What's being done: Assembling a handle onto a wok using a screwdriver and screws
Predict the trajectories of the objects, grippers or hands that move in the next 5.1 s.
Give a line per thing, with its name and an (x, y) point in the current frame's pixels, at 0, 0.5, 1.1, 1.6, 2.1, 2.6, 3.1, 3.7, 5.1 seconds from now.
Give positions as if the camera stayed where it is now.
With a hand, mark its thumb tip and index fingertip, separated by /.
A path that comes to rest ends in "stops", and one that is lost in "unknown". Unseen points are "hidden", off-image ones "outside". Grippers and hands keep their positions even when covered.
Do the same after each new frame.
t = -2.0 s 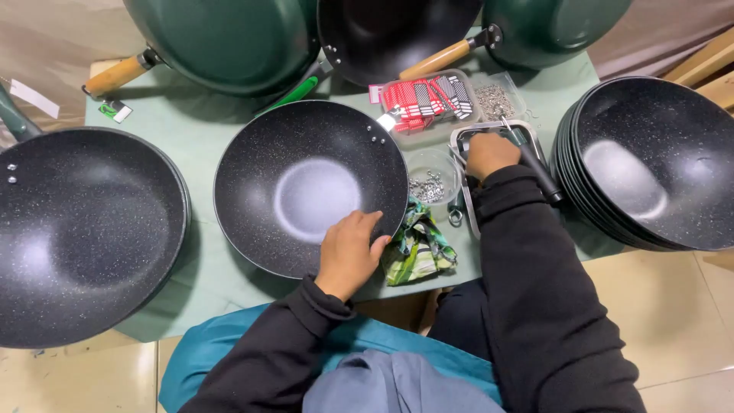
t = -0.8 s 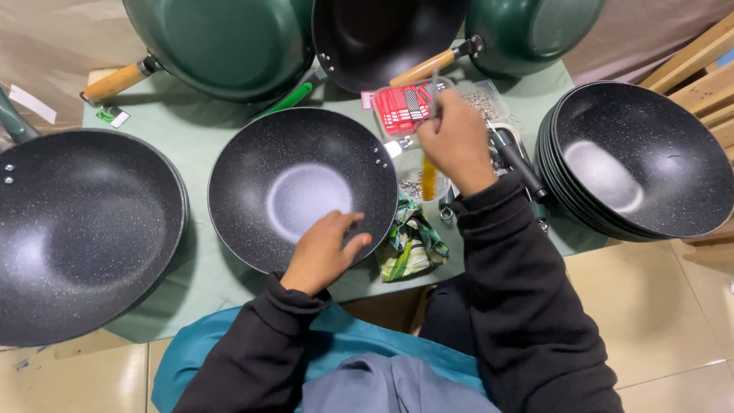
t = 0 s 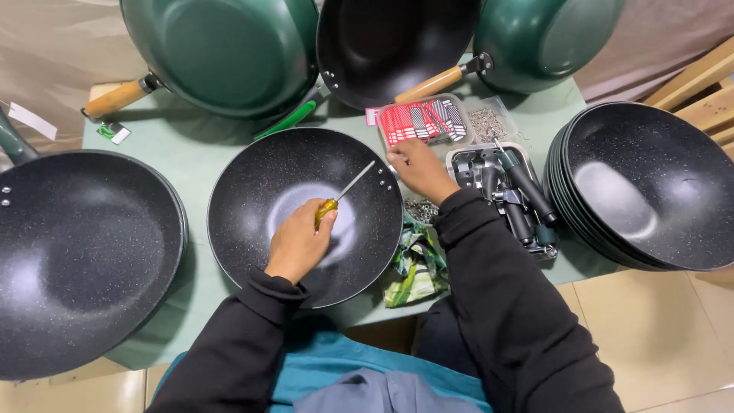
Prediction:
left hand: (334, 214)/(329, 208) (324, 209)/(323, 204) (327, 210)/(325, 202) (329, 212)/(326, 204) (329, 213)/(325, 201) (329, 216)/(321, 201) (327, 216)/(318, 206) (323, 211)/(313, 207) (322, 208)/(311, 197)
right hand: (389, 157)/(388, 154) (384, 173)/(385, 172) (386, 174)/(383, 171) (387, 174)/(384, 166) (387, 175)/(384, 165) (386, 174)/(384, 165) (387, 174)/(384, 164) (386, 173)/(383, 165) (385, 166)/(382, 160)

